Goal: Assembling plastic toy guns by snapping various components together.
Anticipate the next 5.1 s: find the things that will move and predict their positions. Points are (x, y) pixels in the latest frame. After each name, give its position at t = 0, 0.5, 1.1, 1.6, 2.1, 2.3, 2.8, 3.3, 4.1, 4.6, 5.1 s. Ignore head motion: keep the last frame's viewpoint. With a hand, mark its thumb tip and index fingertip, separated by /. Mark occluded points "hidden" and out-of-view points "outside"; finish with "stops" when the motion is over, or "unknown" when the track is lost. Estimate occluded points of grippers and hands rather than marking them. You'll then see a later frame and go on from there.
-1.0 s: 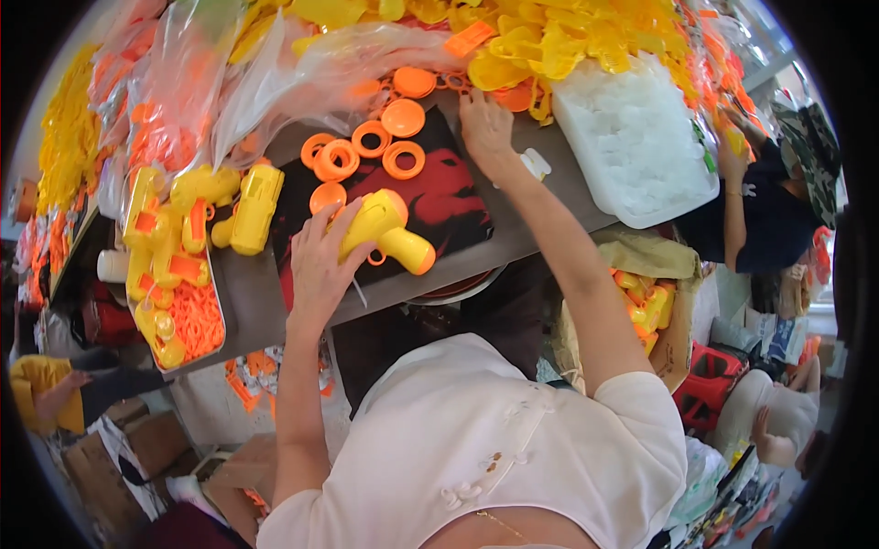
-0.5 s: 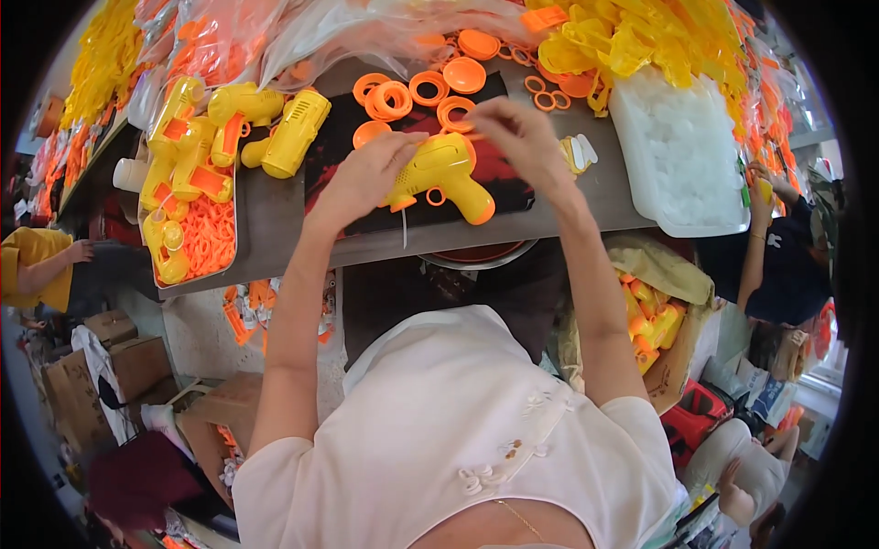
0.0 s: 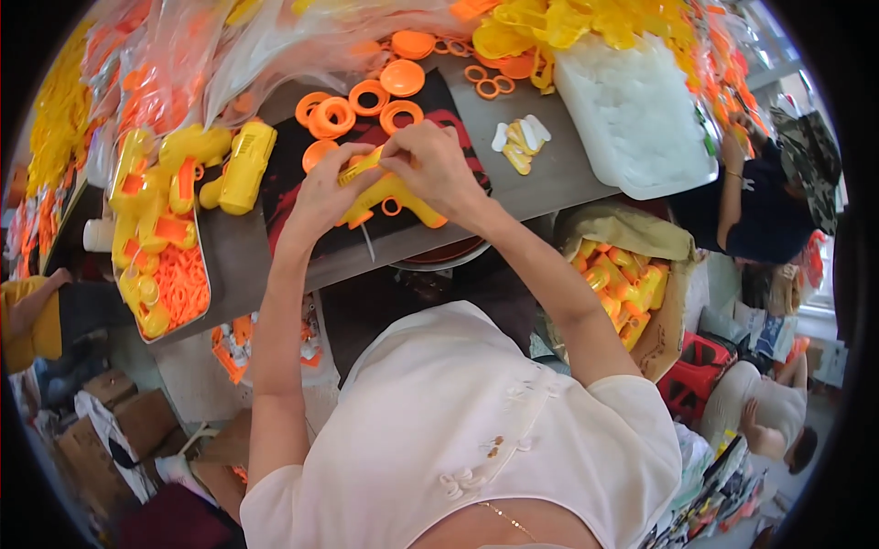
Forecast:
yellow toy gun with orange trim: (385, 185) (388, 186) (390, 182) (394, 177) (397, 174) (403, 169) (408, 168) (404, 174) (399, 172) (405, 170) (473, 239)
small yellow and white side plate: hidden hidden hidden hidden (518, 135) (521, 137) (499, 140) (398, 158) (394, 149) (400, 160) (487, 237)
left hand: (383, 169)/(371, 151) (382, 171)/(375, 153) (379, 201)/(374, 153) (377, 181)/(372, 158) (380, 176)/(375, 151) (386, 173)/(379, 144) (389, 174)/(380, 160) (389, 177)/(381, 159) (390, 176)/(384, 159) (391, 181)/(389, 170) (284, 184)/(288, 166)
right hand: (390, 162)/(394, 160) (389, 158)/(395, 155) (391, 157)/(396, 150) (462, 148)/(460, 136) (519, 151)/(520, 142) (527, 136)/(528, 130) (520, 134)/(519, 134) (420, 150)/(429, 154) (418, 174)/(396, 165) (411, 155)/(405, 139) (491, 254)/(507, 207)

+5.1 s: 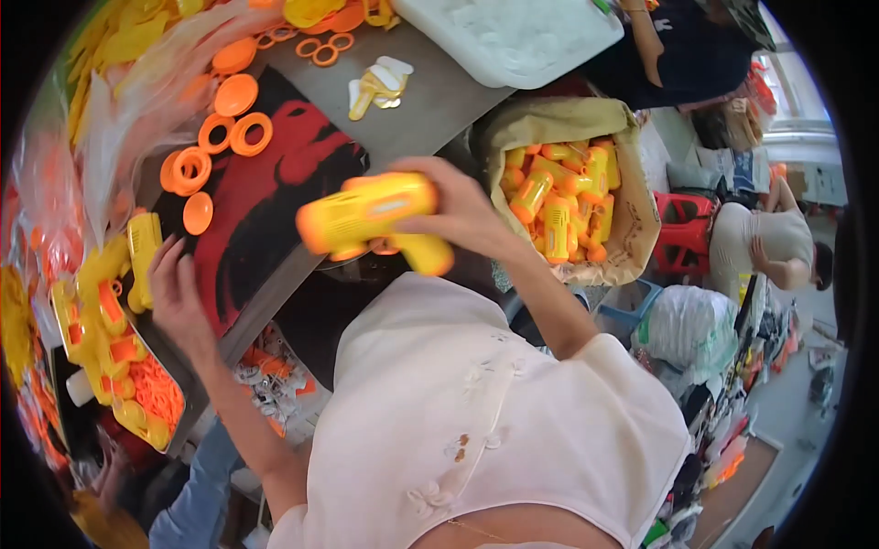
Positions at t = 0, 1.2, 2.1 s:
yellow toy gun body: (144, 254) (239, 233) (241, 195)
left hand: (184, 259)/(179, 242) (259, 263)/(213, 216) (261, 230)/(217, 170)
right hand: (403, 222)/(398, 165) (256, 239)/(219, 186) (240, 214)/(222, 152)

